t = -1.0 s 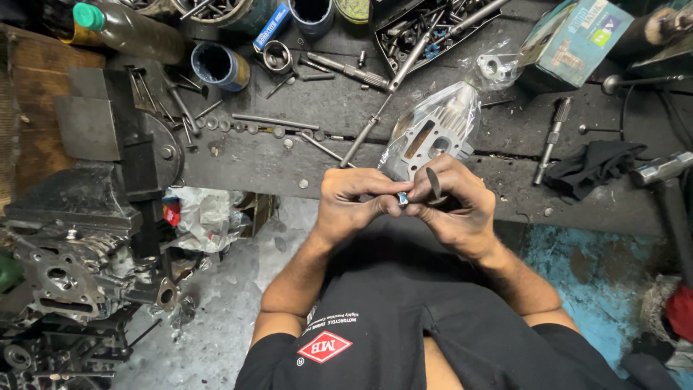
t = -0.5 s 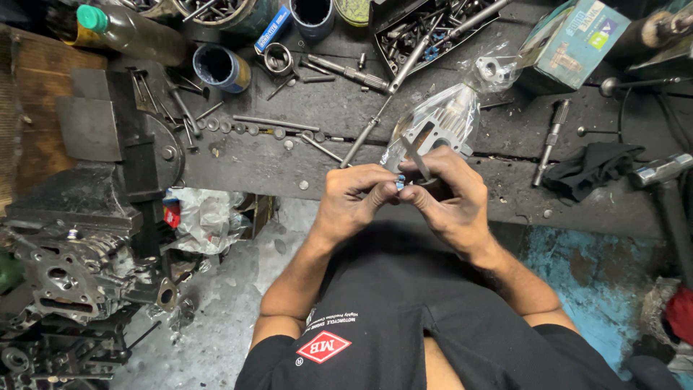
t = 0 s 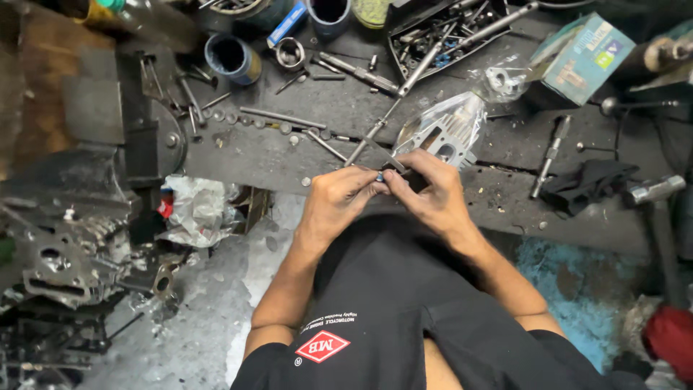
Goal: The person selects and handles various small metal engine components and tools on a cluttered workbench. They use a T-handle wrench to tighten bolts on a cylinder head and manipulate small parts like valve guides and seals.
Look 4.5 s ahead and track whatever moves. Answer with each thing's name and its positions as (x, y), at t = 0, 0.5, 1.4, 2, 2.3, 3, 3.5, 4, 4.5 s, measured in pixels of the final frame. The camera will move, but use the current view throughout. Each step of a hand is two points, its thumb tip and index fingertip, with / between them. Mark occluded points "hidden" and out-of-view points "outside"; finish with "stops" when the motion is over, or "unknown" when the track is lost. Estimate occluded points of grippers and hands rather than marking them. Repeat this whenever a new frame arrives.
small blue valve seal: (380, 178) (294, 169) (282, 170) (280, 171) (281, 171) (282, 171) (280, 173) (279, 173) (272, 171)
yellow-handled file: (404, 170) (335, 140) (304, 140) (302, 150) (303, 158) (303, 157) (315, 139) (306, 137) (332, 100)
left hand: (382, 186)/(378, 172) (298, 174)/(291, 165) (288, 166)/(278, 164) (286, 166)/(275, 166) (285, 166)/(274, 165) (287, 166)/(277, 165) (285, 167)/(276, 167) (286, 167)/(275, 167) (274, 169)/(267, 166)
right hand: (388, 175)/(394, 163) (337, 155)/(331, 151) (290, 147)/(294, 135) (287, 147)/(286, 141) (288, 146)/(289, 138) (289, 147)/(287, 140) (294, 143)/(299, 133) (288, 142)/(292, 135) (328, 108)/(331, 70)

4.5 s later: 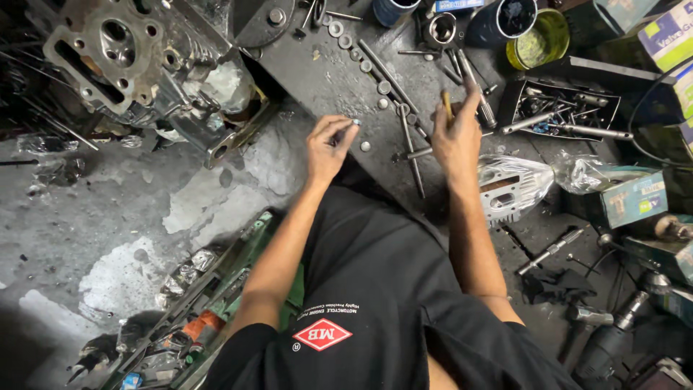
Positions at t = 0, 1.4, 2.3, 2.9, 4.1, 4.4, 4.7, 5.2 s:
small blue valve seal: (356, 122) (405, 191) (454, 202) (489, 246) (514, 272) (525, 288) (541, 282) (575, 248)
yellow-handled file: (446, 102) (426, 106) stops
left hand: (360, 122)/(355, 115) (403, 201)/(402, 187) (441, 209)/(455, 200) (476, 241)/(504, 242) (498, 271)/(505, 265) (511, 283)/(512, 277) (516, 276)/(518, 269) (434, 169)/(435, 150)
right hand: (440, 106)/(468, 78) (507, 119)/(516, 115) (462, 210)/(475, 202) (477, 245)/(495, 254) (518, 282)/(532, 282) (527, 301)/(543, 285) (545, 288)/(547, 275) (573, 254)/(583, 252)

